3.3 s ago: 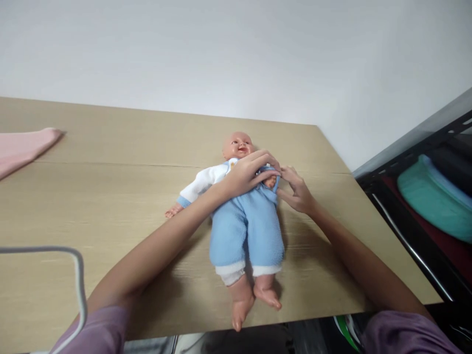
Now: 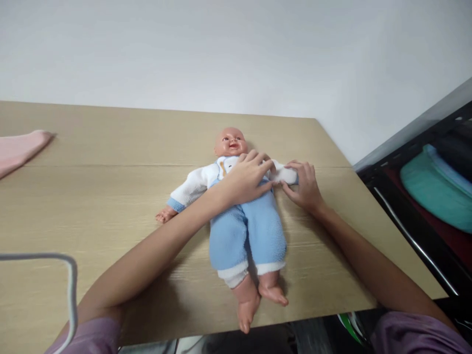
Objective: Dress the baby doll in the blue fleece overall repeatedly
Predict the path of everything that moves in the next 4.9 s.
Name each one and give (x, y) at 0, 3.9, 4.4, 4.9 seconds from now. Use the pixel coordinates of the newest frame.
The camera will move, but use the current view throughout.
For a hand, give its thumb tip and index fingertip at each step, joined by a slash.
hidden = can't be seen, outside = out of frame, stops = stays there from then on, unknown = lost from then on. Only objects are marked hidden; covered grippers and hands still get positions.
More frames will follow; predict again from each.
blue fleece overall: (247, 221) (168, 208) hidden hidden
right hand: (283, 182)/(285, 168) (223, 191)/(225, 190) (250, 202)/(250, 197) (260, 198)/(262, 194)

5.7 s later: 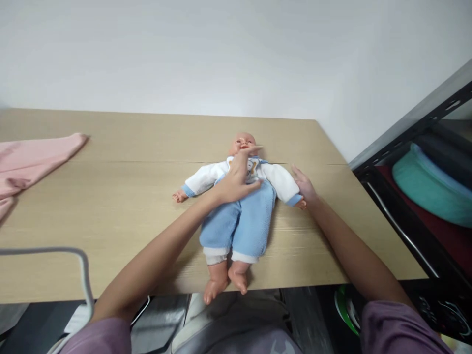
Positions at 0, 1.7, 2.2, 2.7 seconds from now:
baby doll in white clothes: (243, 197) outside outside outside
blue fleece overall: (239, 216) (271, 340) (274, 341) outside
left hand: (262, 179)/(262, 150) (193, 332)/(203, 312) outside unknown
right hand: (291, 162)/(276, 178) outside outside (271, 349)/(256, 329)

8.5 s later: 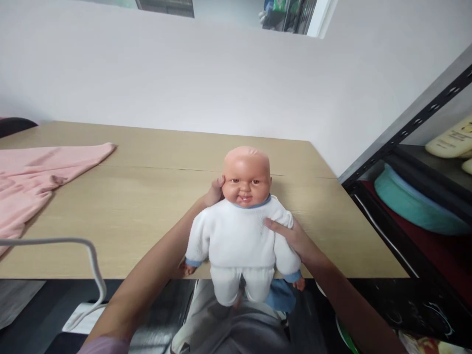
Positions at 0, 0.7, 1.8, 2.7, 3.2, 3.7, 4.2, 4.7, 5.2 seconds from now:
baby doll in white clothes: (244, 246) (240, 210) (240, 194) (240, 195) (240, 195) (239, 194) (240, 190) stops
blue fleece overall: (280, 297) (280, 297) (280, 297) (280, 297) (280, 297) (280, 297) (280, 297) (270, 294) (271, 296)
right hand: (265, 218)/(261, 208) (261, 189)/(260, 188) (265, 192)/(269, 180) (265, 193)/(269, 181) (265, 193)/(268, 181) (265, 193)/(271, 180) (280, 187)/(279, 192) (296, 299)/(297, 300) (289, 281)/(287, 280)

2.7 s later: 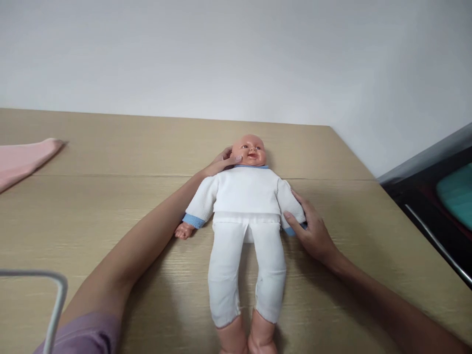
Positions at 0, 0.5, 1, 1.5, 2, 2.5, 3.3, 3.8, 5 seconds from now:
baby doll in white clothes: (247, 213) (247, 214) (247, 212) (253, 227) stops
left hand: (241, 157)/(243, 149) (241, 156)/(245, 150) (240, 156)/(242, 147) (293, 194)/(276, 204) outside outside/(267, 353) outside outside unknown
right hand: (286, 213)/(289, 191) (286, 213)/(288, 191) (286, 213)/(293, 190) (322, 217)/(316, 221) outside (321, 333)/(313, 323) outside unknown

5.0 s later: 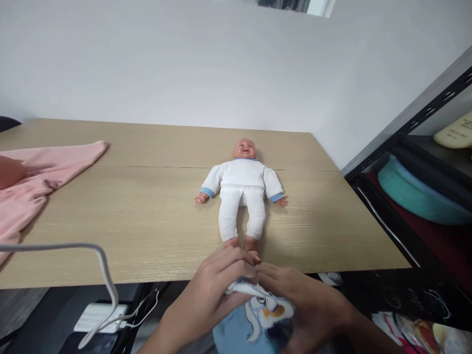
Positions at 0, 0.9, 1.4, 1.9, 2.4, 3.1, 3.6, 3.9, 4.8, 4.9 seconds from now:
blue fleece overall: (251, 321) (234, 296) (251, 304) (254, 283) (250, 268) (245, 234) (244, 233) (244, 234) (238, 258) (239, 257)
left hand: (256, 292)/(256, 287) (243, 256)/(247, 243) (231, 264)/(241, 246) (224, 283)/(235, 266) (226, 247)/(238, 242) (245, 254)/(239, 241) (232, 237)/(226, 228) (230, 235)/(227, 219) (223, 261)/(224, 248) (224, 256)/(225, 243)
right hand: outside/(242, 306) (262, 327)/(240, 273) (251, 305)/(229, 268) (249, 256)/(234, 246) (274, 284)/(233, 248) (247, 242)/(250, 231) (241, 245)/(234, 227) (247, 241)/(244, 233) (241, 256)/(242, 242) (241, 252)/(240, 240)

